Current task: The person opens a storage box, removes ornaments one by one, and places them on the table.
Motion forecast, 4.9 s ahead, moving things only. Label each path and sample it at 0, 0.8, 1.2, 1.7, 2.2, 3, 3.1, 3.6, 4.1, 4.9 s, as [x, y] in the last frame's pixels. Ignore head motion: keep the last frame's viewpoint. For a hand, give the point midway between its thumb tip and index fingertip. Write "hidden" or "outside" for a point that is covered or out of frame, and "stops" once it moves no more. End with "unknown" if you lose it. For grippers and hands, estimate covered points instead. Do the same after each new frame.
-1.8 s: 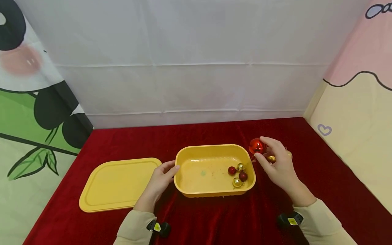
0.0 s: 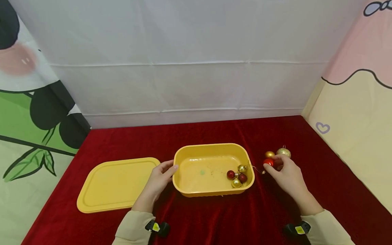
small gold ornament: [242, 169] [242, 169] [242, 169] [242, 169] [242, 169] hidden hidden hidden [239, 163] [257, 149]
small shiny red ornament: [230, 175] [230, 175] [230, 175] [230, 175] [230, 175] [230, 175] [230, 175] [230, 175] [230, 175] [241, 170]
right hand: [262, 161] [271, 164] [270, 165] [263, 159] [249, 157] [229, 161] [228, 163] [231, 170] [231, 165] [252, 147]

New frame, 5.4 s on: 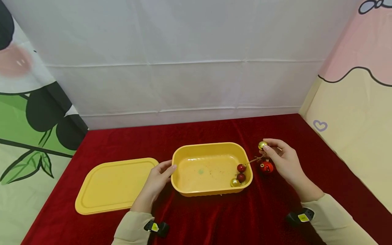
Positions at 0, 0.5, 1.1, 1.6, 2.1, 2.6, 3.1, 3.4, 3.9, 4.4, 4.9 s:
large shiny red ornament: [266, 167] [265, 168] [264, 169] [276, 171] [275, 169] [278, 167] [281, 166] stops
small gold ornament: [263, 146] [269, 144] [276, 140] [280, 140] [280, 145] [274, 156] [275, 159] stops
small shiny red ornament: [241, 168] [243, 166] [250, 165] [265, 170] [266, 162] stops
right hand: [258, 144] [263, 143] [270, 138] [274, 139] [273, 145] [268, 154] [268, 156] [267, 157] [262, 157] [252, 159] [243, 162]

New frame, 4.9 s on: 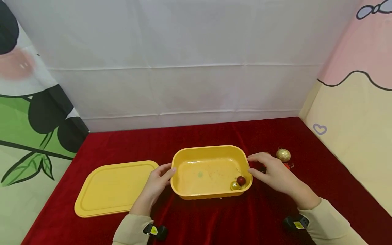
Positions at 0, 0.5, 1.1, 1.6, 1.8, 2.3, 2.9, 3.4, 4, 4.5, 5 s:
small dark red ornament: [241, 180] [241, 180] hidden hidden hidden hidden hidden [234, 171] [237, 166] [245, 163] [254, 162]
right hand: [242, 165] [237, 168] [230, 174] [229, 178] [229, 181] [234, 182] [232, 180] [228, 175] [229, 167] [238, 165] [249, 163]

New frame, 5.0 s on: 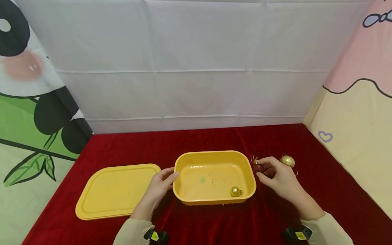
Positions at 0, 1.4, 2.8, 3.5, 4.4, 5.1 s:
small dark red ornament: [258, 168] [286, 161] [294, 171] hidden hidden [294, 172]
right hand: [252, 169] [280, 160] [288, 168] [279, 165] [263, 166] [249, 168]

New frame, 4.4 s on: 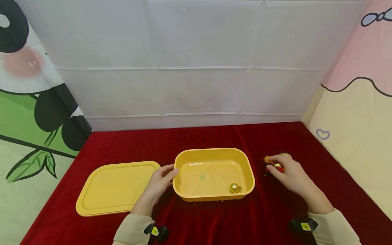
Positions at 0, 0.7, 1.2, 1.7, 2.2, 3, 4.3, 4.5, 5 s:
small gold ornament: [234, 188] [234, 188] [234, 188] [234, 188] [234, 188] [234, 184] [233, 178] [236, 176] hidden
right hand: [262, 164] [248, 165] [240, 169] [231, 173] [226, 181] [227, 188] [226, 179] [229, 177] unknown

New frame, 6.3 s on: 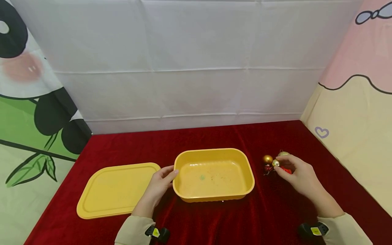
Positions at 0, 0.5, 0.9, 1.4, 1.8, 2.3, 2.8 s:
small gold ornament: [276, 163] [285, 159] [294, 157] [298, 159] [298, 162] [297, 165] hidden
right hand: [270, 165] [280, 159] [287, 157] [291, 156] [292, 160] [291, 162] unknown

